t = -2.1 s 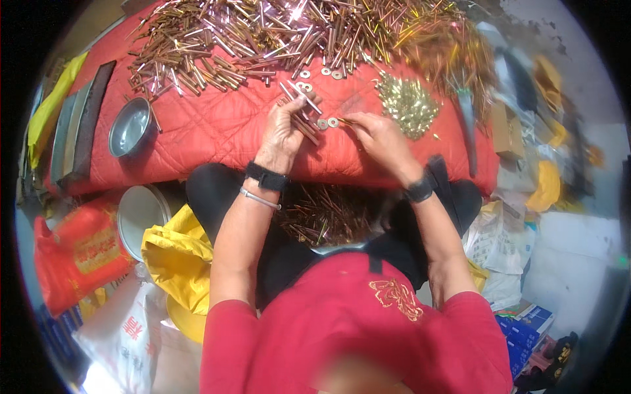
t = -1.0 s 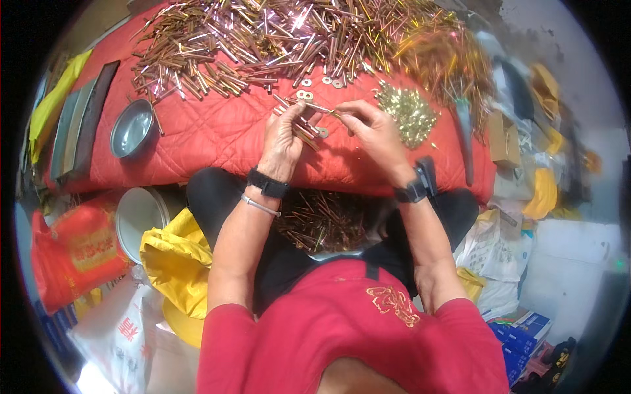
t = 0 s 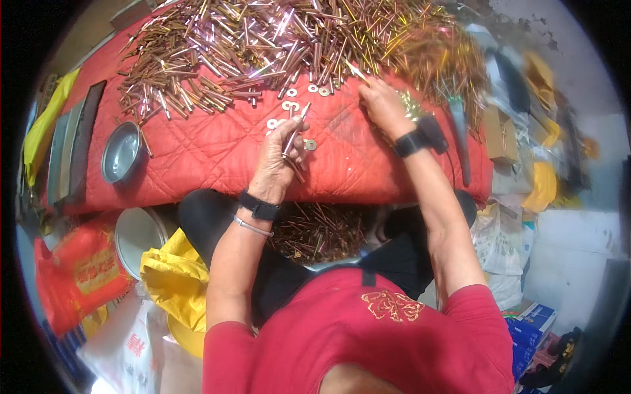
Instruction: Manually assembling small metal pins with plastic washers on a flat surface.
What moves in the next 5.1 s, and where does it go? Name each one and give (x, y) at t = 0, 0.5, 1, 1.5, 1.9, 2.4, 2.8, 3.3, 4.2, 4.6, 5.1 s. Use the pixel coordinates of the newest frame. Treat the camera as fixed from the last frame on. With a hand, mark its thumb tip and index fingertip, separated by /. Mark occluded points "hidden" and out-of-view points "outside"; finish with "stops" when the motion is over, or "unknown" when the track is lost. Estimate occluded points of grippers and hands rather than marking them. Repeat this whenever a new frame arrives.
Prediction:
bunch of copper-coloured metal pins: (292, 153) (301, 154) (302, 158) (302, 157) (302, 159) (301, 159) (304, 159) (304, 158) (285, 144) (293, 143) (292, 133)
left hand: (294, 120)/(303, 127) (318, 130)/(321, 139) (325, 138)/(324, 146) (321, 133)/(324, 145) (322, 135)/(325, 147) (320, 137)/(324, 147) (323, 137)/(326, 149) (315, 137)/(319, 148) (278, 114)/(295, 117) (299, 123)/(303, 128) (295, 111)/(301, 114)
right hand: (365, 95)/(366, 94) (341, 117)/(335, 112) (342, 118)/(343, 130) (343, 110)/(344, 122) (344, 111)/(347, 126) (341, 121)/(342, 128) (348, 113)/(343, 125) (339, 114)/(342, 122) (372, 66)/(378, 62) (375, 83)/(377, 79) (352, 119)/(356, 120)

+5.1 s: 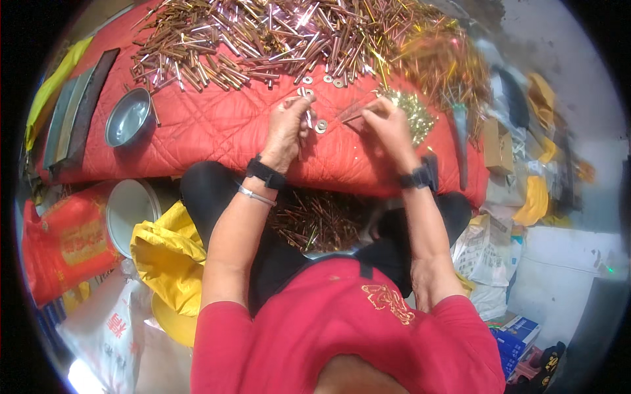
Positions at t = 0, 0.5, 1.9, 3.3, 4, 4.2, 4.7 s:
bunch of copper-coloured metal pins: (304, 118) (297, 116) (308, 131) (300, 142) (298, 102) stops
short copper metal pin: (353, 117) (333, 126) (345, 105) hidden hidden hidden hidden
left hand: (309, 97)/(315, 102) (299, 92)/(298, 98) (325, 107)/(334, 116) (300, 98)/(309, 102) (313, 95)/(314, 89) (318, 104)/(317, 96) (314, 94)/(316, 97)
right hand: (363, 111)/(366, 114) (337, 129)/(338, 124) (361, 110)/(353, 100) (334, 86)/(332, 84) (377, 102)/(378, 99) (369, 114)/(373, 109) (366, 114)/(363, 114)

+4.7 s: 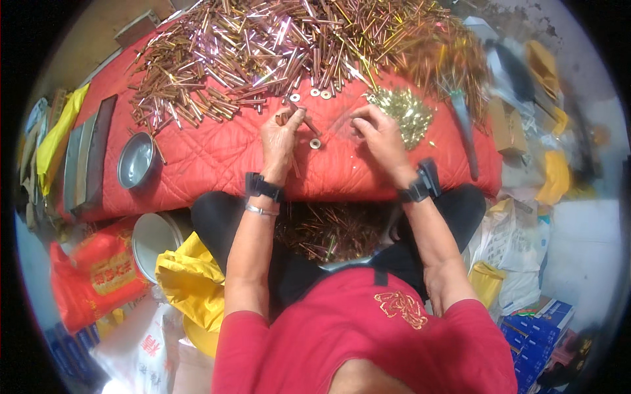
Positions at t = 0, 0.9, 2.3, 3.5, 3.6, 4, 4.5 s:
bunch of copper-coloured metal pins: (291, 120) (306, 163) (329, 175) (319, 174) (319, 174) (319, 175) (344, 192)
copper pin with gold tip: hidden (332, 151) (351, 170) (341, 161) (341, 162) (338, 166) (364, 190)
left hand: (301, 111)/(304, 113) (333, 145)/(337, 159) (357, 166)/(356, 178) (351, 156)/(354, 169) (352, 156)/(354, 170) (348, 155)/(351, 170) (360, 192)/(354, 187)
right hand: (356, 121)/(353, 121) (342, 122)/(330, 109) (363, 148)/(358, 127) (366, 138)/(366, 116) (364, 140)/(362, 119) (361, 142)/(351, 125) (367, 173)/(357, 178)

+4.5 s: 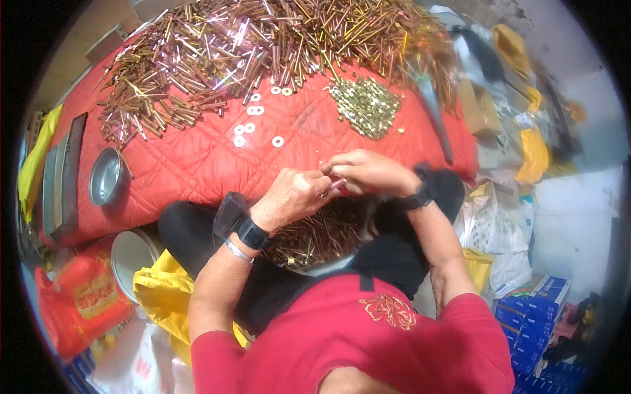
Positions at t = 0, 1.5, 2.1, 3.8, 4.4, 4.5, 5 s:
bunch of copper-coloured metal pins: (314, 189) (248, 157) (257, 144) (268, 155) (273, 158) (273, 154) (228, 139)
copper pin with gold tip: (335, 185) (282, 174) stops
copper metal pin: hidden (291, 138) (280, 136) (284, 167) (281, 175) (276, 172) (242, 130)
left hand: (330, 187)/(323, 182) (266, 163)/(246, 159) (264, 143)/(257, 145) (292, 151)/(292, 160) (298, 150)/(299, 161) (273, 125)/(290, 144) (206, 115)/(216, 112)
right hand: (336, 167)/(326, 173) (293, 141)/(293, 138) (287, 136)/(284, 133) (322, 159)/(312, 149) (311, 173)/(304, 167) (307, 170)/(300, 165) (271, 142)/(267, 140)

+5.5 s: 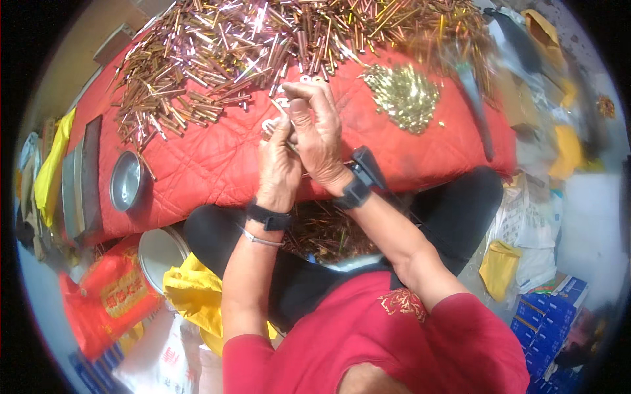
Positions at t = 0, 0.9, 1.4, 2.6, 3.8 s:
bunch of copper-coloured metal pins: (286, 144) (295, 144) (305, 146) (298, 142) (301, 147)
copper metal pin: (282, 110) (324, 120) (338, 138) (334, 126) (338, 131)
left hand: (285, 115)/(293, 114) (315, 125)/(327, 130) (333, 138)/(337, 142) (325, 133)/(331, 141) (330, 136)/(334, 145)
right hand: (288, 103)/(289, 88) (343, 106)/(336, 102) (346, 115)/(330, 98) (346, 107)/(348, 110) (345, 112)/(348, 120)

